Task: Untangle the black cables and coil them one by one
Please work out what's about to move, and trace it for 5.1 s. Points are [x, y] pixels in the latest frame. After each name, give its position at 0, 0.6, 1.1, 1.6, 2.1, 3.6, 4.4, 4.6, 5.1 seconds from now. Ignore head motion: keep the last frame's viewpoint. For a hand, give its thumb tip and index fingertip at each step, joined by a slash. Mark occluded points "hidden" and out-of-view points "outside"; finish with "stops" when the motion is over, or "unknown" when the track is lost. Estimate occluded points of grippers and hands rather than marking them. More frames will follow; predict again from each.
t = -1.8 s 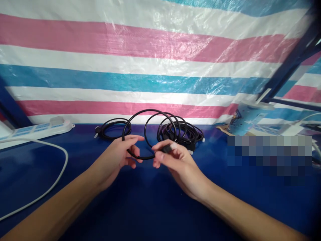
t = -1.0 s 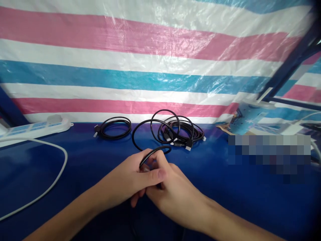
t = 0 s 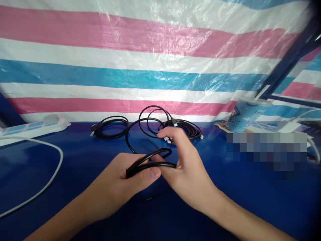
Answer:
black HDMI cable: [149, 162] [146, 174] [126, 142] [140, 144] [144, 160] [146, 171] [143, 163] [148, 162] [147, 162]
left hand: [161, 165]/[152, 181] [149, 152]/[146, 176] [111, 126]/[106, 150] [135, 134]/[142, 153] [128, 141]/[131, 174] [151, 155]/[144, 174] [142, 143]/[131, 164] [144, 145]/[137, 158] [147, 152]/[147, 154]
right hand: [159, 157]/[158, 141] [146, 163]/[147, 174] [154, 184]/[130, 146] [136, 168]/[140, 191] [158, 157]/[151, 166] [147, 166]/[142, 161] [147, 154]/[143, 166] [154, 142]/[154, 156] [152, 153]/[154, 164]

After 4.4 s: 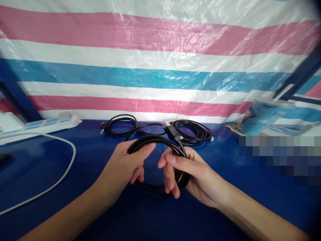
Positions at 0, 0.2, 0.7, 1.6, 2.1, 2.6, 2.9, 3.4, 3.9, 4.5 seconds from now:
black HDMI cable: [157, 164] [163, 162] [164, 163] [154, 174] [148, 172] [160, 162] [185, 133] [162, 146] [158, 178] [163, 172]
left hand: [155, 143]/[145, 164] [157, 146]/[149, 159] [161, 153]/[160, 155] [153, 145]/[155, 151] [153, 146]/[151, 151] [157, 144]/[157, 145] [163, 149]/[157, 174] [161, 150]/[168, 151] [162, 166]/[168, 187] [174, 165]/[150, 192]
right hand: [163, 155]/[157, 167] [169, 143]/[168, 157] [167, 154]/[169, 165] [163, 163]/[171, 162] [160, 153]/[161, 160] [169, 143]/[163, 139] [189, 128]/[187, 125] [168, 141]/[164, 142] [160, 156]/[168, 167] [167, 163]/[168, 167]

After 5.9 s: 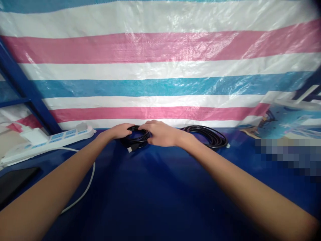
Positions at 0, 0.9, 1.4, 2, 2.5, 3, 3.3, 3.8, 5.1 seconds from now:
black HDMI cable: hidden [207, 140] [213, 137] [210, 142] [201, 177] [201, 180] [206, 183] [205, 184] [199, 160]
left hand: [137, 130]/[138, 128] [143, 139]/[139, 142] [137, 142]/[138, 136] [171, 150]/[168, 141] [158, 164]/[174, 144] [174, 155]/[173, 149] [171, 151]/[171, 145] [174, 156]/[174, 158] [178, 154]/[191, 158]
right hand: [145, 140]/[140, 133] [206, 147]/[203, 144] [220, 137]/[214, 138] [205, 172]/[198, 169] [220, 151]/[214, 139] [228, 137]/[202, 155] [235, 140]/[210, 163] [216, 146]/[214, 141] [193, 192]/[180, 188]

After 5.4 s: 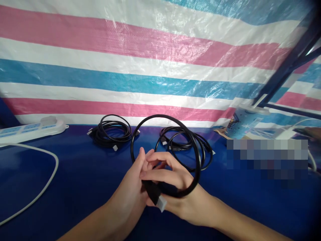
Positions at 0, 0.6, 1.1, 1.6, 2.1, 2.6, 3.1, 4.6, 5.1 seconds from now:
black HDMI cable: [168, 153] [168, 173] [162, 166] [170, 187] [171, 166] [159, 181] [153, 187] [158, 163] [164, 189]
left hand: [146, 147]/[160, 153] [165, 158]/[162, 150] [150, 143]/[149, 150] [169, 180]/[159, 198] [158, 155]/[142, 185] [155, 145]/[133, 173] [153, 151]/[132, 175] [147, 151]/[149, 153] [154, 151]/[154, 188]
right hand: [150, 200]/[137, 182] [170, 154]/[172, 179] [163, 176]/[159, 177] [169, 168]/[166, 171] [204, 133]/[188, 155] [173, 157]/[169, 161] [172, 155]/[179, 178] [165, 154]/[184, 176] [160, 172]/[172, 183]

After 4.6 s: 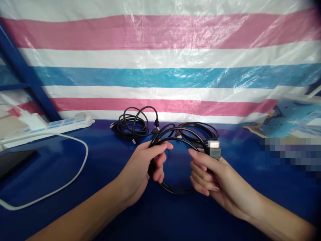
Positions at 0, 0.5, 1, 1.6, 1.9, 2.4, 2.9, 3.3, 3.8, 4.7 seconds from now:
black HDMI cable: [180, 159] [188, 186] [191, 175] [189, 175] [197, 164] [194, 181] [186, 182] [193, 199] [197, 148] [190, 158]
left hand: [167, 147]/[170, 149] [177, 146]/[179, 183] [173, 147]/[153, 176] [176, 151]/[166, 156] [155, 134]/[161, 140] [195, 171]/[196, 191] [179, 151]/[171, 160] [180, 146]/[157, 175] [130, 121]/[127, 115] [125, 119]/[126, 114]
right hand: [188, 150]/[210, 175] [183, 168]/[196, 182] [194, 160]/[191, 123] [193, 152]/[203, 162] [209, 141]/[213, 152] [196, 150]/[198, 138] [188, 155]/[194, 170] [197, 177]/[189, 193] [190, 157]/[192, 164] [183, 172]/[192, 178]

